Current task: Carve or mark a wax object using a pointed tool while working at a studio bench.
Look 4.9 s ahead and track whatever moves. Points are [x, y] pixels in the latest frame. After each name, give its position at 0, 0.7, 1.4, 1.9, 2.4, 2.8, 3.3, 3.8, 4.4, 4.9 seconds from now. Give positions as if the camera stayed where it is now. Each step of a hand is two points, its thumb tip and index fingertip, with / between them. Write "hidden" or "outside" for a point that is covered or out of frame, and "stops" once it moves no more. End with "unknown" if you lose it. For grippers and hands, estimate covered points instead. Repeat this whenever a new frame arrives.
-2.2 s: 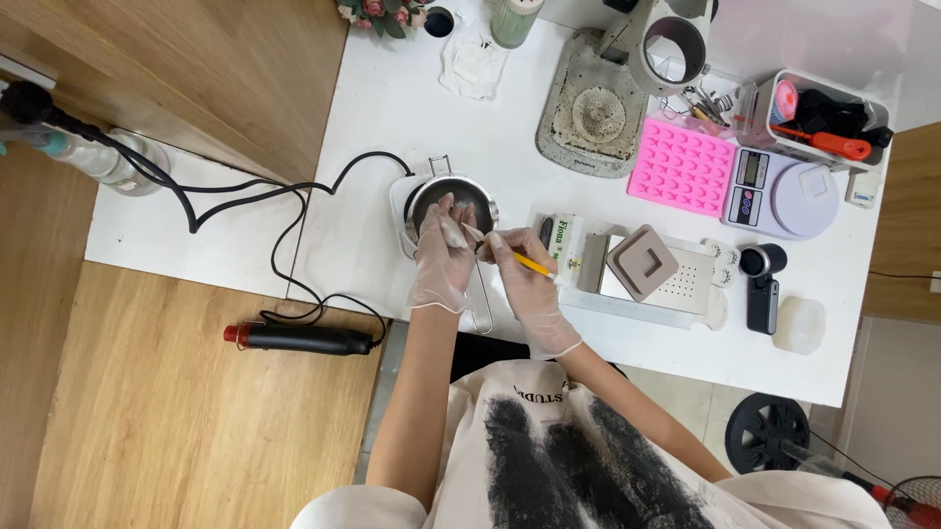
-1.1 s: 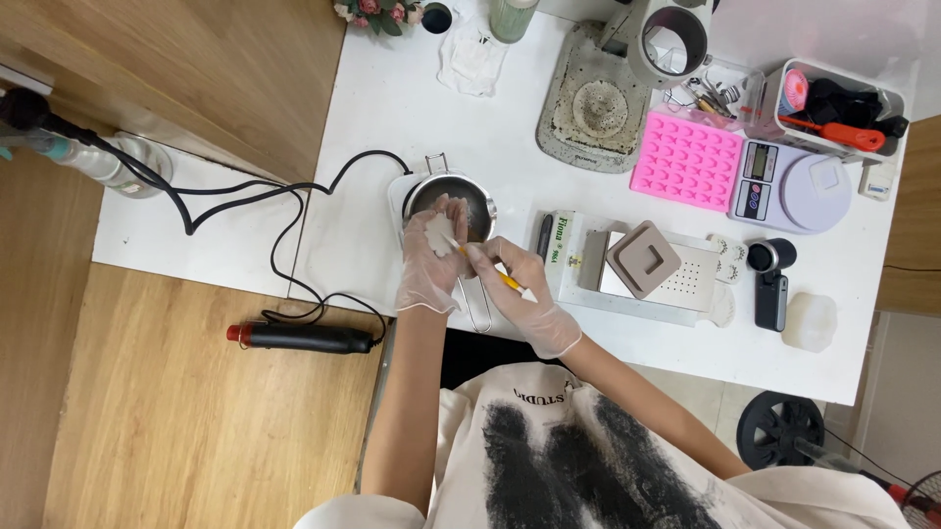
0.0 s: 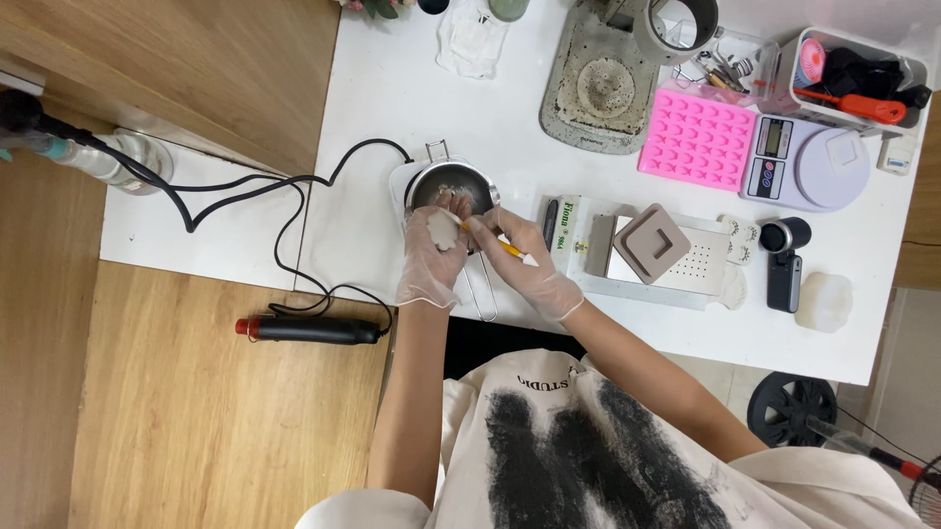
yellow-handled carving tool with white tips: [493, 240] [490, 249] [490, 268] [496, 251] [493, 271] [498, 267] [493, 276] [497, 264] stops
right hand: [472, 229]/[474, 236] [466, 237]/[469, 249] [471, 258]/[471, 260] [475, 241]/[477, 246] [471, 261]/[472, 259] [475, 256]/[476, 258] [471, 265]/[474, 268] [475, 253]/[473, 258] stops

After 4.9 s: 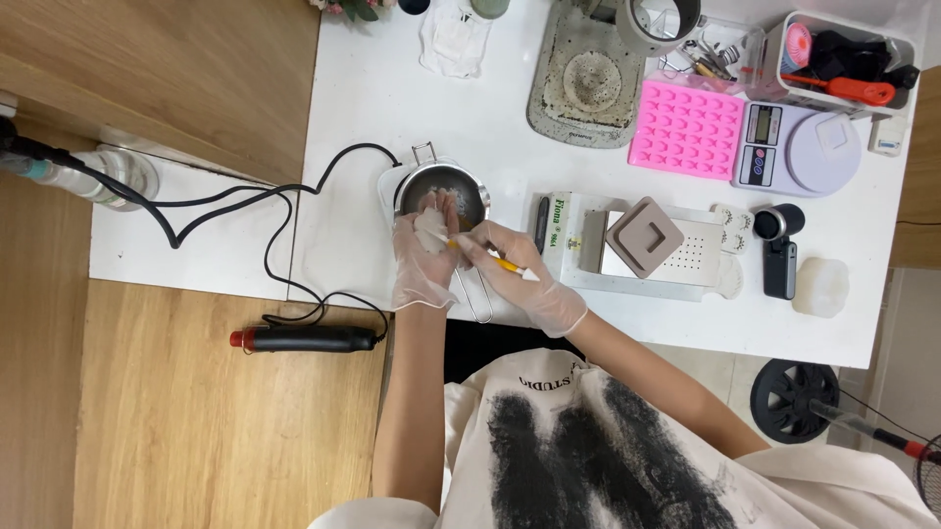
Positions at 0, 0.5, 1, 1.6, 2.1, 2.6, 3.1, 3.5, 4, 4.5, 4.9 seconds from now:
yellow-handled carving tool with white tips: [488, 256] [484, 270] [483, 266] [482, 265] [488, 264] [488, 280] [487, 263] [491, 264] [489, 269] [490, 254] [491, 271]
right hand: [466, 246]/[462, 250] [462, 259]/[461, 259] [463, 261]/[466, 254] [462, 261]/[470, 256] [463, 259]/[472, 255] [459, 275]/[467, 273] [462, 257]/[471, 255] [461, 261]/[462, 253] [459, 265]/[466, 262] [459, 249]/[471, 250] [463, 267]/[470, 263]

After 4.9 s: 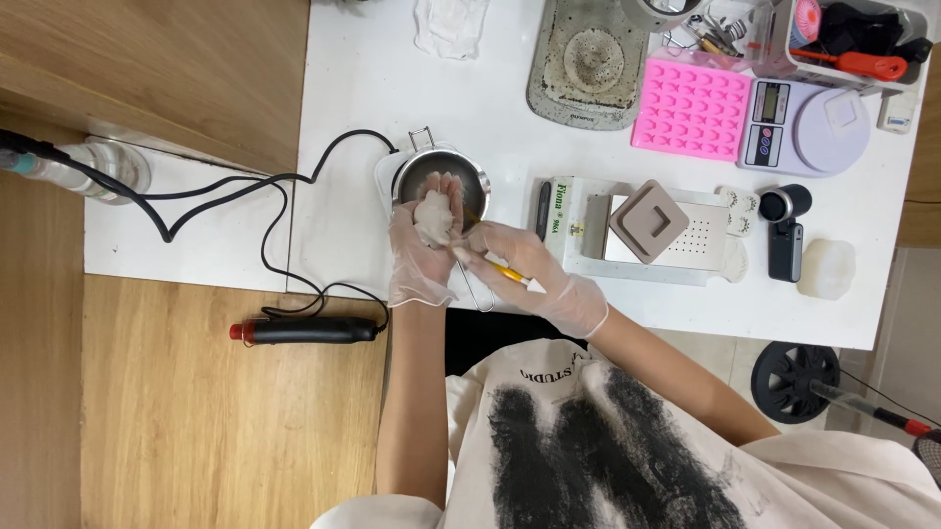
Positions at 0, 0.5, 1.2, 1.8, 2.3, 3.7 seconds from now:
yellow-handled carving tool with white tips: [494, 264] [494, 248] [489, 241] [481, 233] [480, 225] [521, 203]
left hand: [419, 202]/[435, 178] [417, 205]/[431, 182] [419, 211]/[430, 183] [411, 211]/[430, 182] [411, 207]/[431, 180] [405, 193]/[415, 186]
right hand: [465, 261]/[473, 257] [468, 242]/[478, 244] [460, 233]/[473, 234] [463, 228]/[468, 229] [462, 220]/[460, 213] [501, 186]/[508, 207]

